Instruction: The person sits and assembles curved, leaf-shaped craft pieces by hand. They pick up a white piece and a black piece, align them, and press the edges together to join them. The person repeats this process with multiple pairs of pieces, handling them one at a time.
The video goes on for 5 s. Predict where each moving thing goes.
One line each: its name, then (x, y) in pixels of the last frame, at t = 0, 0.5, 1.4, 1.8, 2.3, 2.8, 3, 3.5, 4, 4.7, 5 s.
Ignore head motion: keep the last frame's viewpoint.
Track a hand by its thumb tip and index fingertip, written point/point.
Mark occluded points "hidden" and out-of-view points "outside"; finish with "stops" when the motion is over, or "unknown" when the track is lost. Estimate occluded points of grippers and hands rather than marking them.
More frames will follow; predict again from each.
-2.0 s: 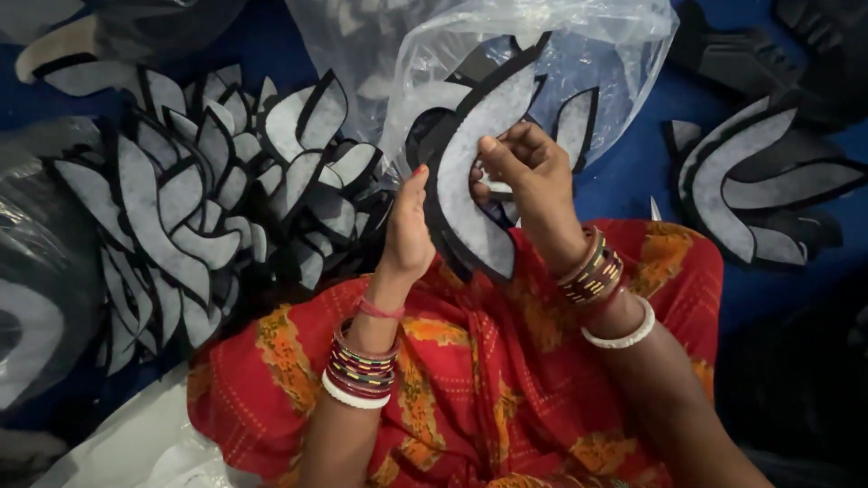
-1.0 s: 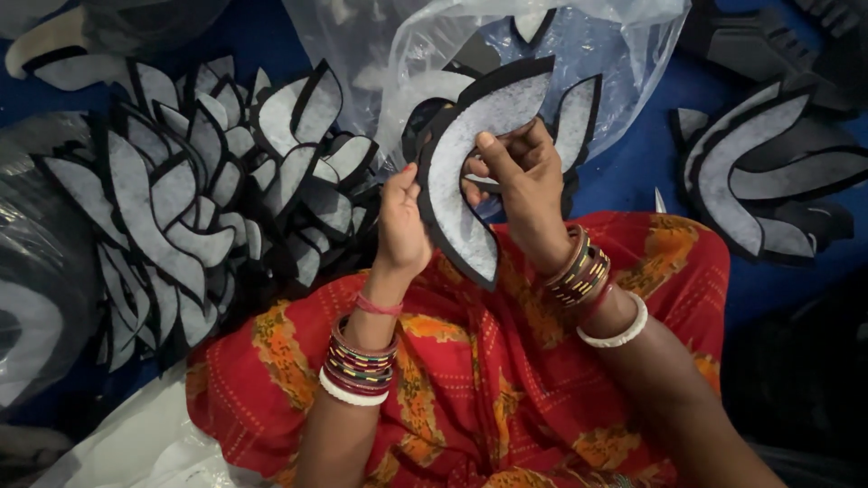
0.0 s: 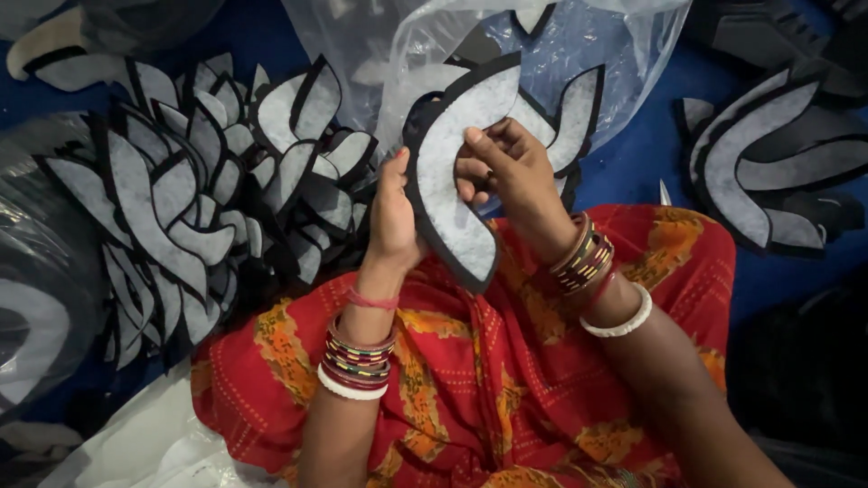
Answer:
curved grey and black fabric piece: (437, 169) (350, 151) (337, 151) (342, 151) (396, 169) (400, 173) (403, 177) (421, 160) (119, 287) stops
curved grey piece with scalloped black backing: hidden hidden hidden hidden hidden hidden hidden (412, 114) (395, 144) (400, 144) (423, 143)
curved grey and black fabric piece: (567, 142) (567, 142) (567, 142) (567, 142) (567, 142) (567, 142) (567, 142) (567, 142) (567, 142) (536, 124) (453, 152)
left hand: (402, 148)/(458, 156) (320, 145)/(363, 125) (332, 136)/(353, 151) (331, 137)/(357, 140) (379, 149)/(432, 149) (391, 155)/(458, 140) (396, 154)/(460, 129) (390, 150)/(436, 144) (373, 146)/(419, 122) (372, 145)/(421, 115) (397, 151)/(439, 133)
right hand: (473, 131)/(474, 143) (429, 218)/(432, 223) (438, 233)/(457, 234) (439, 233)/(460, 234) (498, 123)/(493, 89) (526, 88)/(512, 64) (530, 83)/(523, 47) (497, 108)/(489, 78) (411, 136)/(421, 124) (548, 135)/(556, 127) (488, 129)/(492, 125)

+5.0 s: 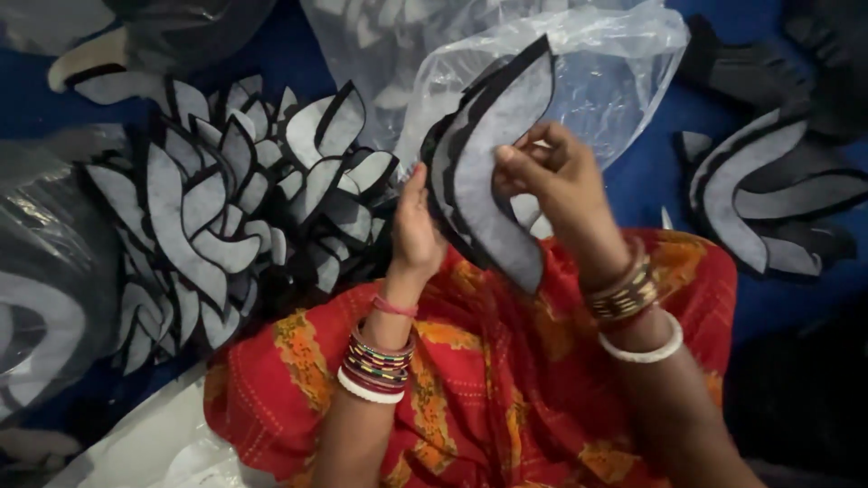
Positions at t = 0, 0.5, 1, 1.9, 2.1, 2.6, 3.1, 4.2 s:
curved grey and black fabric piece: (473, 169) (465, 179) (466, 178) (473, 176) (476, 175) (471, 178) (389, 152) (373, 140)
left hand: (417, 167)/(457, 152) (421, 180)/(440, 162) (430, 195)/(439, 171) (446, 201)/(447, 171) (446, 208)/(445, 173) (436, 169)/(477, 181) (354, 143)/(401, 138) (352, 141)/(381, 155)
right hand: (509, 149)/(513, 145) (501, 150)/(507, 153) (506, 146)/(514, 151) (507, 149)/(516, 157) (507, 150)/(517, 158) (496, 150)/(501, 158) (456, 215)/(451, 219) (459, 241)/(476, 237)

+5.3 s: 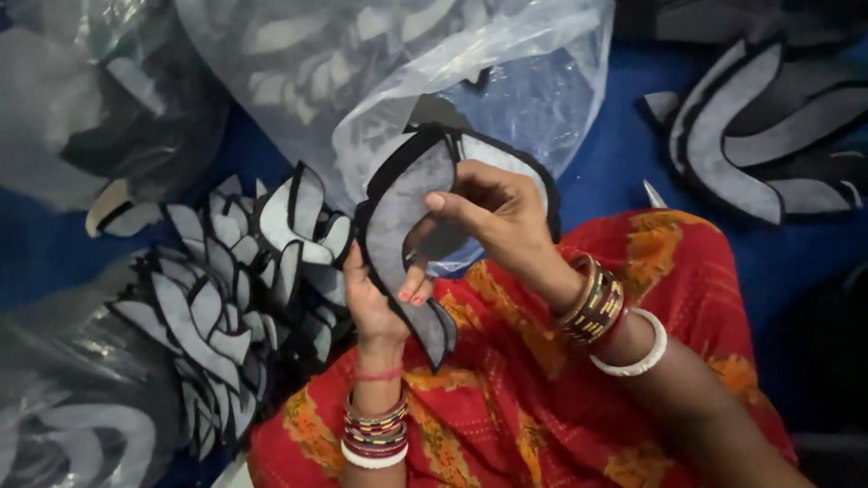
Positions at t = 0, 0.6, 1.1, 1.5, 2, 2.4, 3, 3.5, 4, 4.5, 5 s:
curved grey piece with scalloped black backing: hidden hidden hidden hidden (414, 213) (418, 158) (369, 223) (367, 227) (366, 228) (376, 195) (363, 218)
curved grey and black fabric piece: (387, 244) (410, 247) (423, 251) (428, 243) (384, 207) (89, 352) (172, 371) stops
curved grey and black fabric piece: (522, 165) (522, 165) (522, 165) (522, 165) (522, 165) (522, 165) (518, 160) (503, 173) (481, 130) (363, 334) (385, 254)
left hand: (348, 243)/(405, 220) (364, 250)/(435, 218) (374, 243)/(441, 220) (377, 239)/(445, 224) (394, 224)/(395, 204) (376, 220)/(385, 199) (345, 234)/(387, 220) (345, 236)/(387, 224) (341, 237)/(385, 225) (349, 239)/(378, 211) (347, 239)/(389, 219)
right hand: (436, 200)/(437, 201) (461, 167)/(446, 135) (463, 166)/(453, 139) (465, 165)/(459, 140) (455, 201)/(469, 191) (143, 314)/(114, 258) (522, 192)/(542, 151) (503, 207)/(521, 173) (505, 176)/(503, 157) (466, 331)/(382, 305) (411, 291)/(387, 270)

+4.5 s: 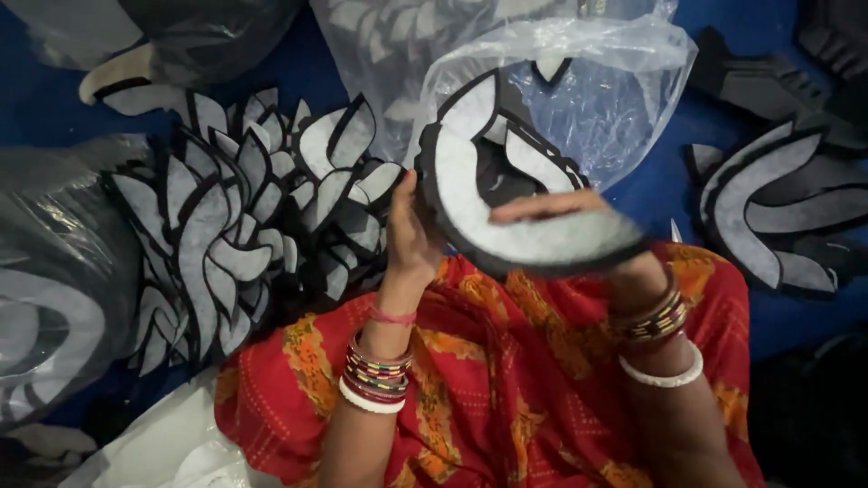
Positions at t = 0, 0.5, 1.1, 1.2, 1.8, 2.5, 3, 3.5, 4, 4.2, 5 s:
curved grey piece with scalloped black backing: (450, 142) (429, 161) hidden hidden hidden hidden hidden hidden hidden hidden hidden
curved grey and black fabric piece: (488, 237) (455, 197) (459, 181) (456, 182) (458, 181) (353, 170) (349, 170) (356, 179) (413, 190) (445, 205) (458, 219)
left hand: (412, 177)/(444, 161) (408, 178)/(454, 171) (422, 179)/(464, 166) (423, 180)/(464, 168) (427, 187)/(466, 179) (325, 184)/(363, 159) (324, 189)/(353, 166) (329, 190)/(366, 178) (374, 192)/(421, 189) (403, 198)/(453, 204) (429, 199)/(484, 211)
right hand: (622, 242)/(502, 219) (483, 234)/(467, 207) (477, 206)/(466, 170) (476, 207)/(465, 171) (473, 213)/(459, 171) (438, 259)/(439, 222) (441, 250)/(437, 246) (444, 254)/(443, 255) (483, 210)/(475, 183) (530, 176)/(521, 170) (549, 155)/(552, 136)

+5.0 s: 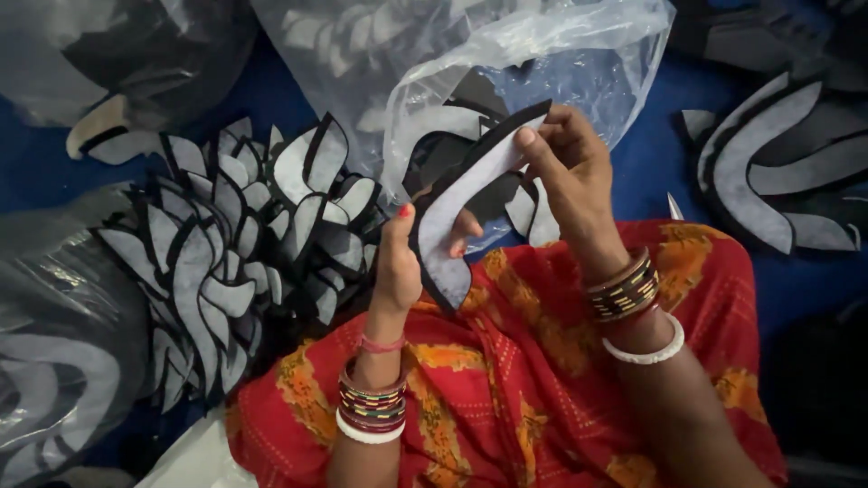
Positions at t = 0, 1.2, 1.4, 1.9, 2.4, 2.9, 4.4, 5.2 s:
curved grey piece with scalloped black backing: hidden (150, 208) (2, 355) (317, 176) (386, 165) (374, 146) hidden hidden
curved grey and black fabric piece: (437, 217) (272, 197) (221, 235) (171, 256) stops
curved grey and black fabric piece: (514, 169) (514, 169) (514, 169) (523, 148) (486, 90) (340, 177) (361, 178) (358, 176)
left hand: (401, 201)/(464, 205) (170, 252)/(174, 225) outside/(20, 300) (264, 187)/(326, 144) (351, 170)/(415, 159) (330, 180)/(374, 143) (338, 171)/(396, 141) (335, 176)/(387, 146)
right hand: (526, 136)/(529, 114) (326, 269)/(328, 245) (299, 269)/(290, 234) (499, 156)/(523, 121) (549, 153)/(542, 140) (457, 227)/(440, 219) (458, 217)/(439, 197) (454, 224)/(436, 198)

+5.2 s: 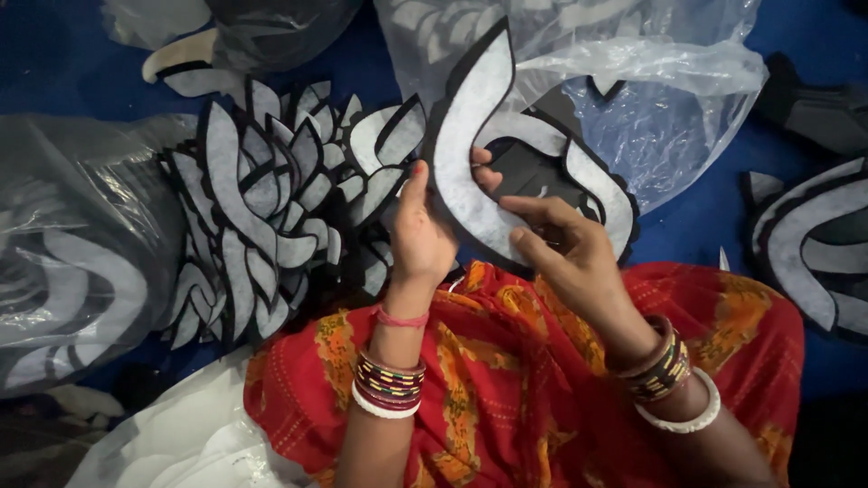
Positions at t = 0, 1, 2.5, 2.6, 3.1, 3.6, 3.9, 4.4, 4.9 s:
curved grey piece with scalloped black backing: hidden hidden hidden hidden hidden hidden hidden (496, 153) (545, 109)
curved grey and black fabric piece: (454, 165) (413, 165) (419, 184) (416, 179) (436, 189) (496, 217) (499, 218) (462, 218) (153, 264)
left hand: (416, 163)/(470, 146) (380, 176)/(421, 150) (387, 181)/(430, 160) (386, 185)/(430, 167) (406, 189)/(457, 180) (464, 203)/(526, 201) (461, 205)/(507, 198) (471, 176)/(526, 177) (443, 172)/(480, 154)
right hand: (517, 235)/(504, 206) (489, 250)/(486, 244) (487, 250)/(488, 258) (489, 253)/(492, 258) (508, 241)/(505, 229) (614, 183)/(596, 165) (597, 189)/(647, 130) (602, 193)/(639, 170) (387, 129)/(380, 76)

